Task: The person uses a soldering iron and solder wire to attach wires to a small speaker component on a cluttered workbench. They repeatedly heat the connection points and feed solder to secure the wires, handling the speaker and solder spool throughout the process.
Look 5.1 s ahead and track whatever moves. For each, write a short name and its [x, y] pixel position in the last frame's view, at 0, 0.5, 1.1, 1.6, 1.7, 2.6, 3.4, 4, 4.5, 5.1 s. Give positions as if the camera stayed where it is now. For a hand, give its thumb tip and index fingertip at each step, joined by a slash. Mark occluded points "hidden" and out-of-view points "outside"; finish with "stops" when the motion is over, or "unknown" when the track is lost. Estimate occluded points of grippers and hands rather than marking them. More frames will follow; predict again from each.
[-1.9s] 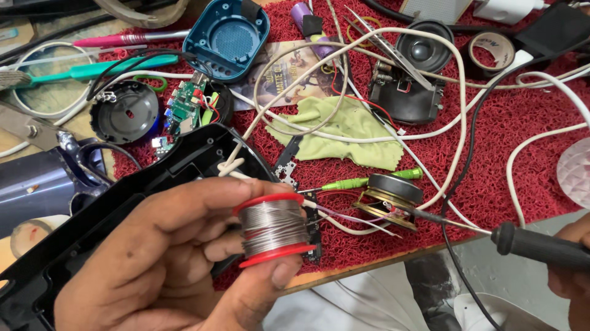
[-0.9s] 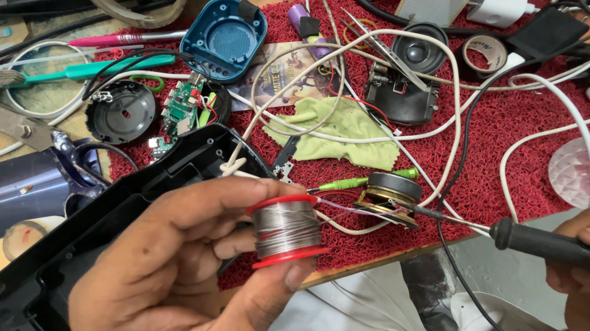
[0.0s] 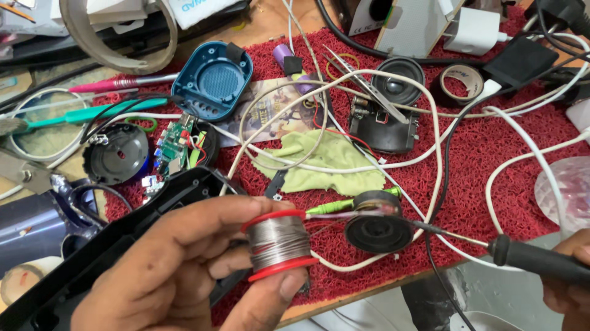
red spool of solder wire: [278, 244] [220, 215] [198, 231] [219, 240] [216, 238] [119, 230] [128, 252] [147, 260] [157, 273] [152, 279]
black-handled soldering iron: [518, 255] [493, 171] [437, 206] [509, 200] [569, 196] [426, 137] [404, 116] [395, 142] [425, 145] [372, 153]
small brass-framed speaker: [378, 223] [382, 217] [353, 246] [332, 184] [338, 164] [347, 179] [350, 204] [361, 224] [378, 279] [324, 224]
left hand: [294, 263]/[257, 195] [233, 238]/[184, 177] [209, 262]/[173, 196] [233, 278]/[209, 202] [227, 277]/[203, 201] [133, 268]/[95, 196] [143, 288]/[118, 212] [160, 301]/[140, 220] [170, 311]/[152, 232] [162, 317]/[151, 238]
right hand: [557, 278]/[555, 252] [396, 251]/[441, 214] [372, 275]/[377, 273] [383, 268]/[437, 257] [415, 259]/[471, 241] [372, 183]/[394, 188] [336, 219]/[352, 159] [363, 232]/[377, 186] [396, 262]/[386, 217] [324, 257]/[327, 195]

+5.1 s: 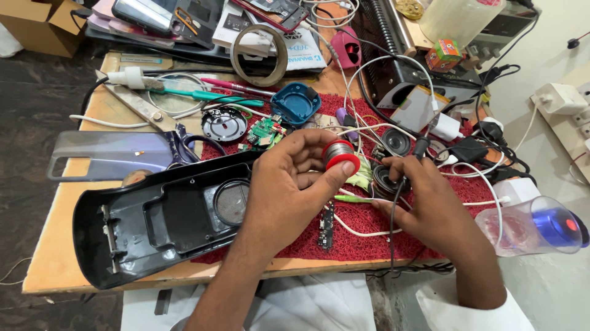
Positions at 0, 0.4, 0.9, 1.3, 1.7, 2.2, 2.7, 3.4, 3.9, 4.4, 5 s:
red spool of solder wire: [340, 156] [340, 159] [340, 162] [341, 164] [366, 198] [365, 308] [362, 254] hidden hidden hidden hidden
black-handled soldering iron: [420, 149] [408, 147] [400, 153] [415, 155] [434, 159] [439, 158] [439, 159] [456, 146] [447, 146] [447, 159] [455, 168]
small brass-framed speaker: [388, 178] [402, 187] [378, 211] [371, 198] [372, 201] [373, 203] [376, 203] [379, 206] [376, 196] [388, 189] [400, 197]
left hand: [348, 168]/[339, 143] [348, 171]/[338, 146] [349, 172]/[339, 147] [350, 176]/[340, 152] [370, 220]/[369, 181] [358, 290]/[371, 312] [383, 240]/[361, 216] [381, 225]/[364, 188] [384, 211]/[351, 189] [375, 223]/[359, 202] [368, 217]/[359, 215]
right hand: [375, 205]/[389, 167] [395, 212]/[395, 177] [379, 223]/[383, 187] [380, 197]/[392, 180] [384, 204]/[403, 188] [386, 200]/[409, 187] [388, 199]/[414, 190] [402, 184]/[414, 166] [407, 168]/[420, 166] [403, 208]/[428, 196] [415, 215]/[440, 204]

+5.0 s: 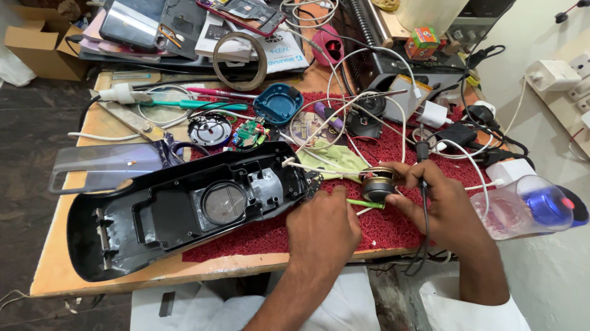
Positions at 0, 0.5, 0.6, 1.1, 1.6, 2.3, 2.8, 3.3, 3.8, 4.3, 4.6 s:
red spool of solder wire: hidden hidden hidden hidden hidden [318, 264] [317, 277] [256, 171] [264, 126] [268, 118] [276, 114]
black-handled soldering iron: [422, 151] [421, 154] [420, 154] [418, 154] [414, 156] [381, 152] [449, 155] [529, 206] [490, 144] [390, 111] [406, 125]
small brass-framed speaker: [378, 185] [372, 195] [372, 194] [373, 186] [368, 194] [341, 183] [349, 177] stops
small green screwdriver: [363, 203] [364, 208] [363, 208] [353, 200] [347, 199] [340, 201] [356, 198] stops
left hand: [346, 205]/[338, 205] [349, 207]/[337, 195] [349, 208]/[336, 195] [352, 207]/[338, 203] [358, 213]/[337, 204] [347, 260]/[329, 255] [339, 293]/[325, 262] [298, 174]/[280, 157] [288, 138]/[283, 124] [279, 126]/[285, 112] [288, 123]/[295, 106]
right hand: [389, 199]/[411, 187] [386, 204]/[408, 186] [383, 208]/[407, 187] [383, 202]/[405, 183] [378, 209]/[397, 188] [351, 195]/[367, 181] [399, 191]/[418, 178] [524, 249]/[515, 228] [493, 179]/[486, 174] [408, 88]/[394, 106] [417, 113]/[403, 106]

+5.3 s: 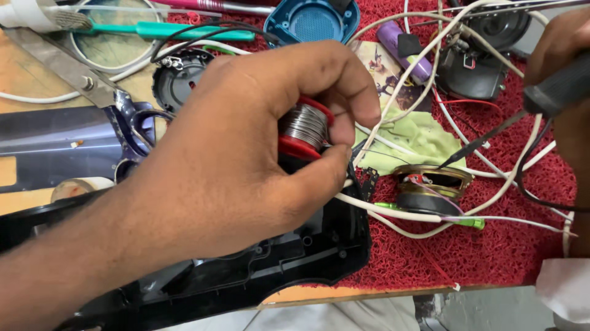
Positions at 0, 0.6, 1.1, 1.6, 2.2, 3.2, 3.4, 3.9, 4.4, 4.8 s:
red spool of solder wire: [304, 129] [309, 149] [320, 153] [325, 151] [327, 149] [329, 151] [328, 153] [331, 153] stops
black-handled soldering iron: [556, 92] [537, 109] [528, 109] [531, 108] [533, 112] [534, 109] [531, 111] [535, 112] stops
left hand: [342, 144]/[367, 118] [342, 170]/[370, 141] [352, 171]/[376, 142] [357, 172]/[382, 145] [358, 171]/[383, 143] [359, 171]/[385, 149] [361, 171]/[384, 148] [360, 173]/[387, 150] stops
right hand: [584, 71]/[546, 74] outside/[556, 75] outside/[550, 83] outside/[547, 78] outside/[549, 79] stops

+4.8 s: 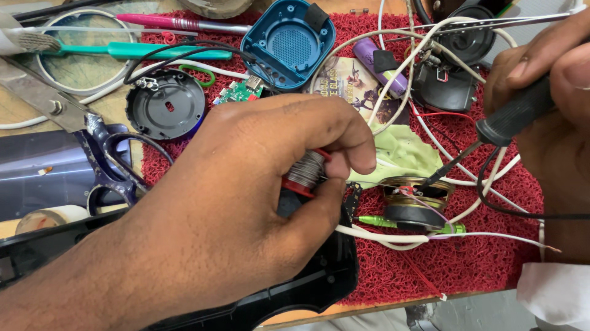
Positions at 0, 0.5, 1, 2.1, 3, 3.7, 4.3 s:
red spool of solder wire: [306, 171] [307, 171] [309, 174] [311, 181] [311, 178] [310, 181] [312, 184]
left hand: [331, 191]/[359, 166] [331, 191]/[358, 166] [334, 193]/[364, 172] [338, 193]/[369, 177] [339, 192]/[367, 171] [338, 197]/[362, 180] [338, 202]/[361, 186]
right hand: [571, 69]/[526, 79] [574, 66]/[527, 88] [572, 67]/[528, 83] [580, 58]/[530, 84] [584, 55]/[532, 79] [579, 60]/[529, 84] [585, 58]/[529, 80]

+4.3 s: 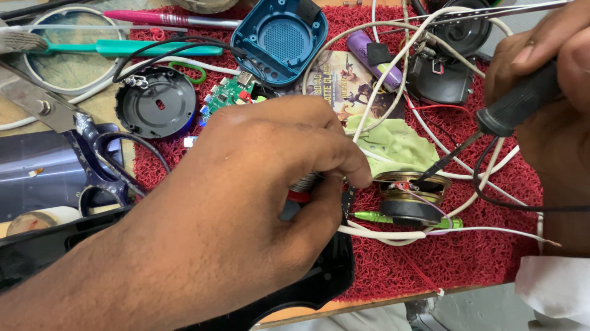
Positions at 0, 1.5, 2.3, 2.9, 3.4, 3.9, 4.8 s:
red spool of solder wire: [302, 186] [304, 181] [304, 179] [303, 180] [307, 171] stops
left hand: [330, 203]/[352, 187] [328, 198]/[353, 185] [330, 196]/[352, 183] [330, 196]/[353, 183] [335, 186]/[359, 157] [336, 186]/[357, 157] [333, 190]/[355, 157]
right hand: [582, 52]/[525, 74] [586, 41]/[532, 70] [589, 40]/[535, 73] outside/[536, 68] outside/[531, 70] outside/[532, 67] [589, 42]/[529, 69]

